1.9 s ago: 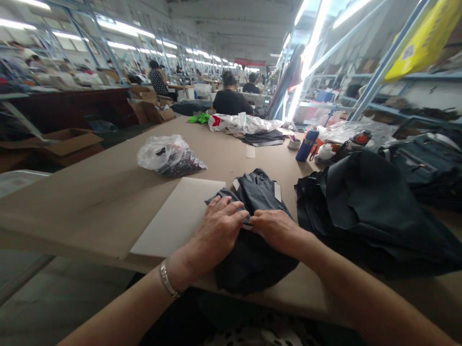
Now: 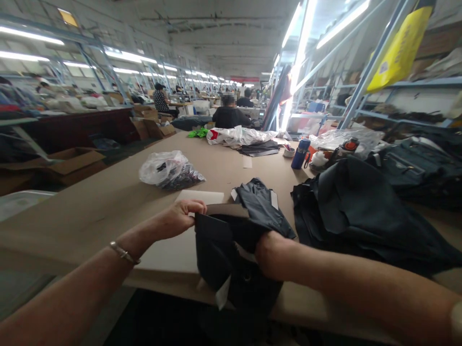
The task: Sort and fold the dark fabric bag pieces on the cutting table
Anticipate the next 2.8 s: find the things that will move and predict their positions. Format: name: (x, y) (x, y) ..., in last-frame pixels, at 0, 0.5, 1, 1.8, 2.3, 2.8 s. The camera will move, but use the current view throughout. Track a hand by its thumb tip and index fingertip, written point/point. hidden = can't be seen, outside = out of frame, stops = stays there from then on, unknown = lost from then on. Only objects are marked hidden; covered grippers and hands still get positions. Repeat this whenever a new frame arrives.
dark fabric bag piece with zipper: (231, 258) (214, 236) (301, 195) (349, 204) (368, 213) (368, 213)
dark fabric bag piece with zipper: (260, 202) (260, 202) (260, 202) (260, 202) (253, 210) (249, 216)
right hand: (247, 270)/(266, 274) (226, 208)/(235, 210) (348, 160)/(347, 164) (346, 195)/(347, 189) (269, 215)/(273, 209) (270, 212)/(275, 203)

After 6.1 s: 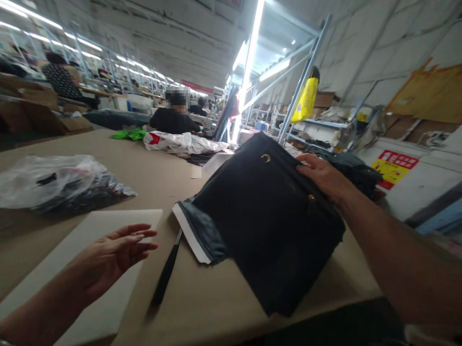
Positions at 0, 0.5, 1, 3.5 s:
dark fabric bag piece with zipper: (267, 221) (298, 213) stops
dark fabric bag piece with zipper: (202, 231) (202, 231) (201, 219) (122, 342)
left hand: (142, 240)/(147, 229) (155, 281)/(159, 278) (161, 272)/(167, 266) (116, 234)/(115, 242)
right hand: (293, 170)/(290, 165) (222, 222)/(221, 218) (197, 231)/(195, 232) (187, 251)/(185, 259)

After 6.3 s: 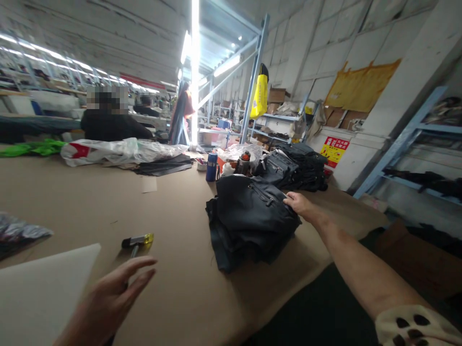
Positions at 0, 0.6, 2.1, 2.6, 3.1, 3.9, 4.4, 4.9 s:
dark fabric bag piece with zipper: (253, 207) (256, 195) (256, 196) (256, 194) (243, 172) (234, 173) (241, 188) (247, 147)
left hand: (174, 265)/(171, 259) (234, 193)/(235, 195) unknown
right hand: (284, 200)/(285, 202) (280, 172)/(282, 169) (280, 183)/(284, 183) (281, 179)/(284, 178) (282, 156)/(287, 151) (271, 133)/(276, 129) (272, 151)/(276, 146) (282, 129)/(281, 121)

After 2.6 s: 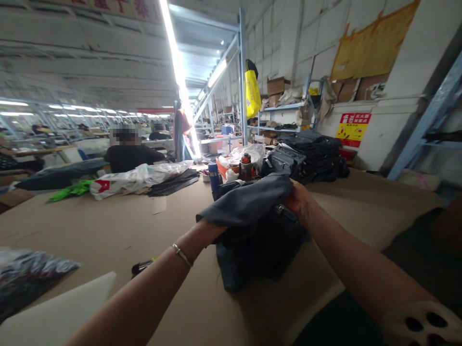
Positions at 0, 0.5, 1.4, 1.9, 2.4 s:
dark fabric bag piece with zipper: (249, 203) (224, 183) (204, 191) (218, 204) (214, 159)
left hand: (232, 216)/(233, 209) (202, 176)/(203, 177) unknown
right hand: (276, 180)/(278, 178) (268, 156)/(269, 150) (236, 137)/(236, 132) (250, 154)/(251, 148) (254, 128)/(250, 119)

